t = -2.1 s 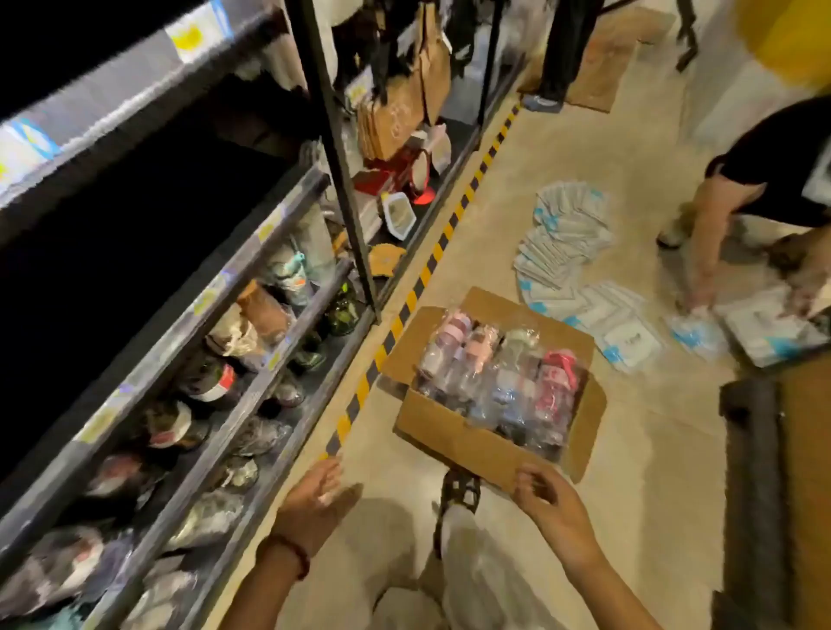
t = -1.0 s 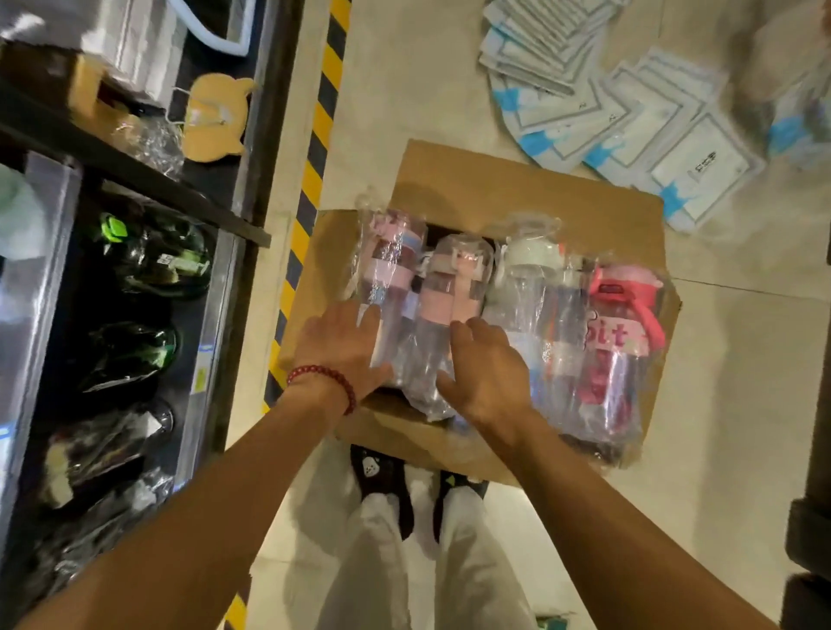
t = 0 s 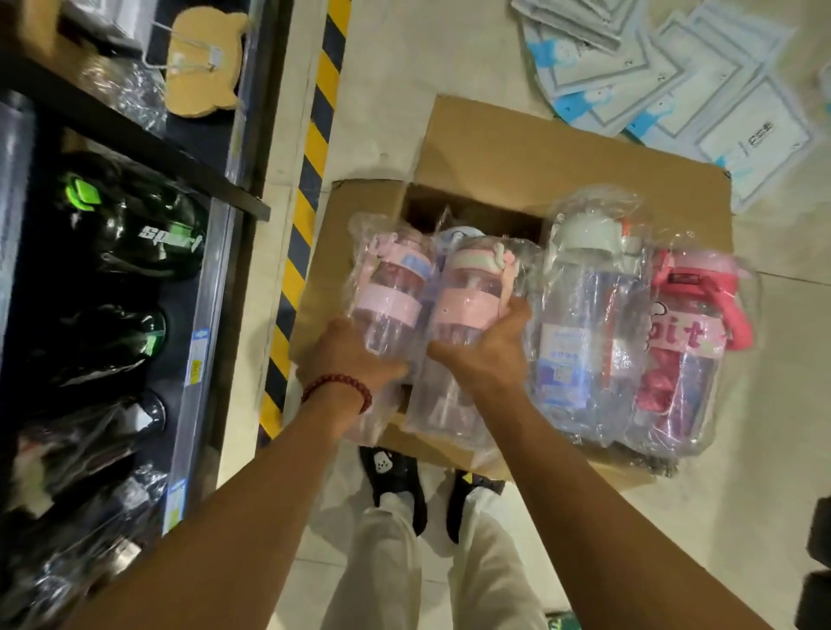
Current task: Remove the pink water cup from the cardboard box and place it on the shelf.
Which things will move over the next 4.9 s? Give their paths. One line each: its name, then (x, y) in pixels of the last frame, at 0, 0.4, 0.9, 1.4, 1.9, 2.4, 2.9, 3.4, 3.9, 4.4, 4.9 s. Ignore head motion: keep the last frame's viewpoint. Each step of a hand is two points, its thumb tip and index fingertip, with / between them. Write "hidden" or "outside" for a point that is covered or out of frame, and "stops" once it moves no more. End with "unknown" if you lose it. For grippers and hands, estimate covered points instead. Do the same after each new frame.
pink bottle with blue latch: (382, 325) (295, 334) hidden hidden hidden hidden hidden hidden hidden hidden hidden
pink bottle with cream latch: (462, 335) (462, 392) hidden hidden hidden hidden hidden hidden hidden hidden hidden
left hand: (412, 363)/(363, 331) (325, 413)/(276, 343) unknown
right hand: (425, 342)/(496, 298) (411, 449)/(525, 314) unknown

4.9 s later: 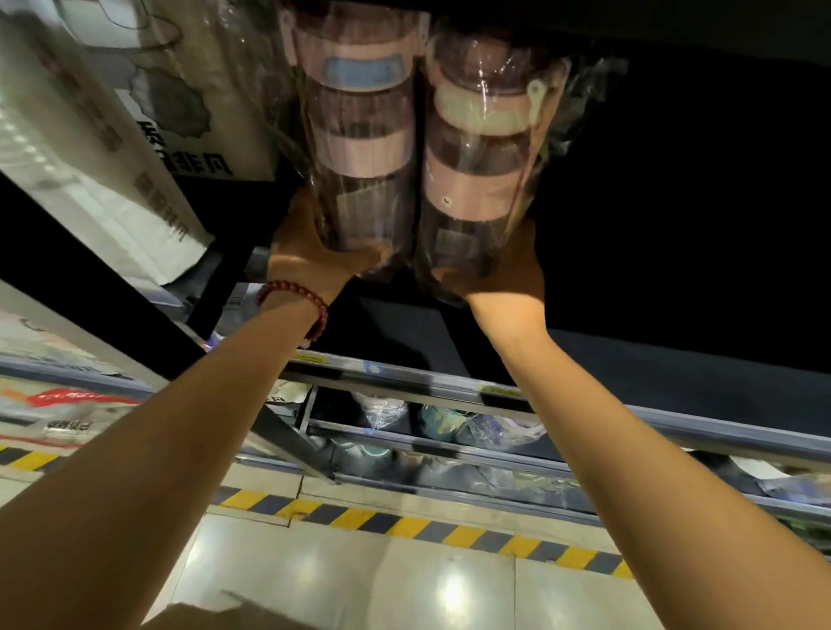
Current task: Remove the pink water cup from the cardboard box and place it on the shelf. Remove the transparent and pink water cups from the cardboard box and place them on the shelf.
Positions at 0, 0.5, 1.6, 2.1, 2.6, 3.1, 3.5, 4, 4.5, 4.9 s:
left hand: (391, 248)/(334, 202) (371, 238)/(324, 188) unknown
right hand: (434, 259)/(493, 216) (466, 271)/(523, 217) unknown

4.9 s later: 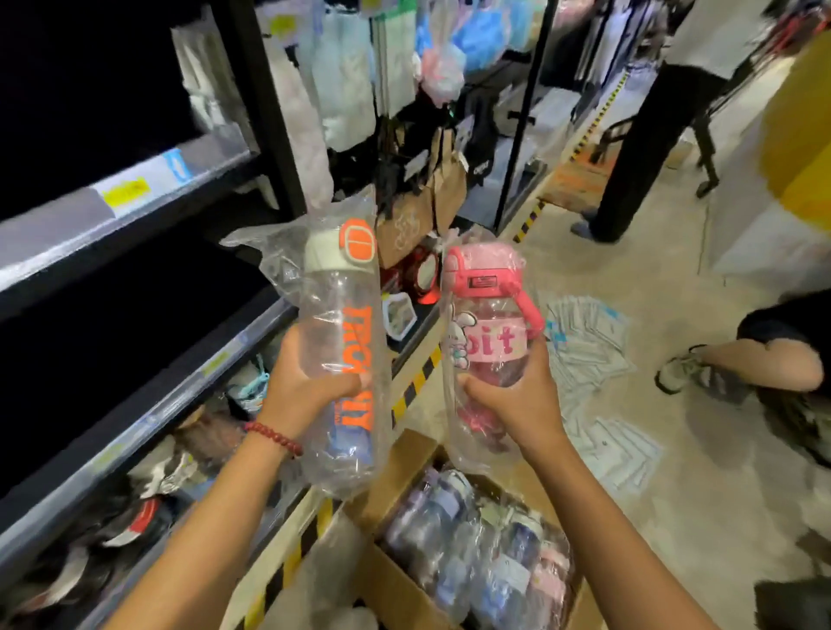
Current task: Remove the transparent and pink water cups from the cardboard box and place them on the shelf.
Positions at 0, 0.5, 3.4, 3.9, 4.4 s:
clear bottle with orange lettering: (343, 357) (87, 620) hidden outside outside
hot pink rabbit bottle with strap: (486, 353) (289, 453) outside outside outside
left hand: (368, 382)/(340, 327) outside/(55, 555) unknown
right hand: (459, 378)/(507, 331) (273, 490)/(312, 390) outside outside outside

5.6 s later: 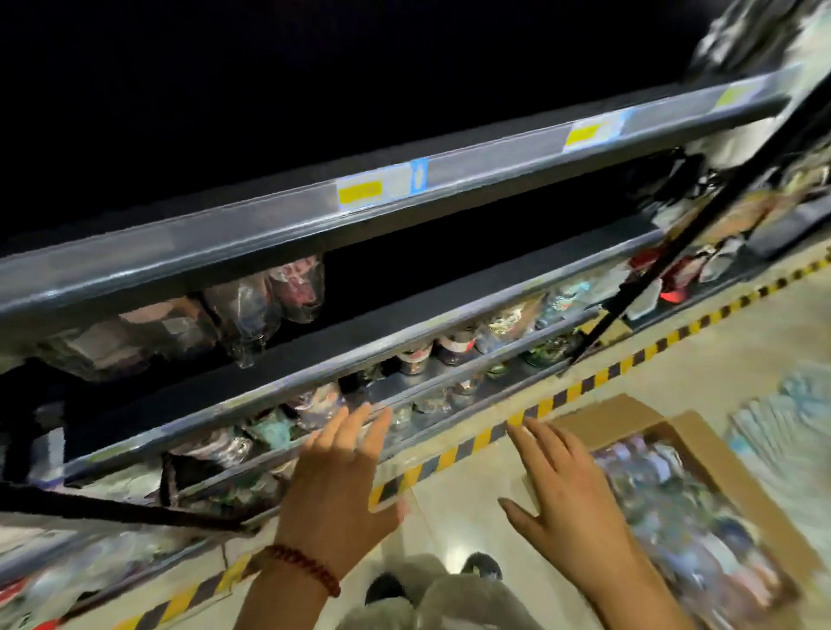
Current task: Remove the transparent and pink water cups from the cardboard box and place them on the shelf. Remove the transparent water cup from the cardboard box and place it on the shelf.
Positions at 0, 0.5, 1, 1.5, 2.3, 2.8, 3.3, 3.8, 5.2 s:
clear bottle with light blue band: hidden (642, 474) (642, 474) (642, 474) (642, 474) (639, 476) (657, 466) (797, 381) (567, 377)
clear bottle with navy and cream lid: hidden (711, 555) (711, 555) (711, 555) (711, 555) (711, 550) (733, 544) outside (628, 330)
left hand: (420, 494)/(392, 398) (641, 581)/(659, 481) outside outside (670, 490)/(648, 452) (652, 499)/(623, 462) (668, 485)/(643, 458) (823, 407)/(787, 372) (647, 398)/(519, 361)
right hand: (499, 514)/(512, 438) outside/(768, 602) outside outside (706, 537)/(744, 559) (693, 533)/(735, 571) (715, 524)/(747, 552) outside (620, 362)/(622, 295)

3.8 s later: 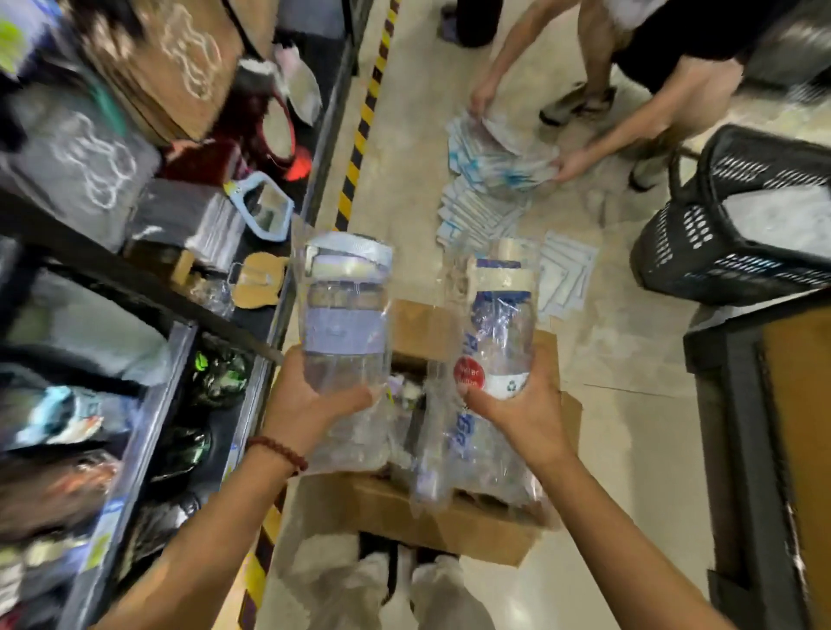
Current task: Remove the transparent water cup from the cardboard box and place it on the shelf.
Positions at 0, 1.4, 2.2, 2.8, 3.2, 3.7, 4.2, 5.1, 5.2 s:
clear bottle with navy and cream lid: (496, 370) hidden hidden outside outside hidden outside outside outside

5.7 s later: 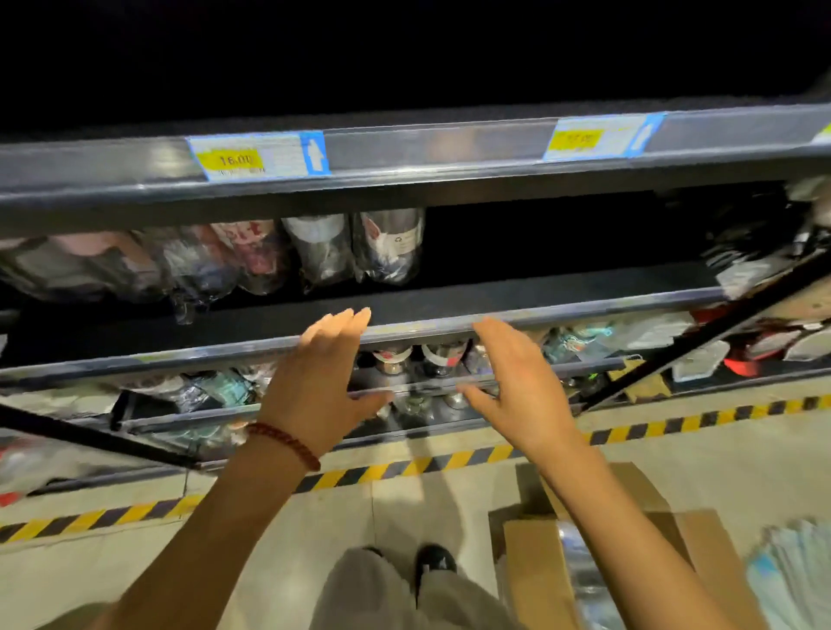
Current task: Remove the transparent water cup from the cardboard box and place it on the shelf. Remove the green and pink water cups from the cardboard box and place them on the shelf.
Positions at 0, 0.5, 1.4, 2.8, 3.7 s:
clear bottle with green lid: hidden hidden outside (644, 625) (815, 587)
left hand: (393, 391)/(365, 306) outside/(542, 522) outside outside/(662, 596) outside/(801, 547)
right hand: (458, 379)/(473, 317) outside/(634, 621) outside outside outside

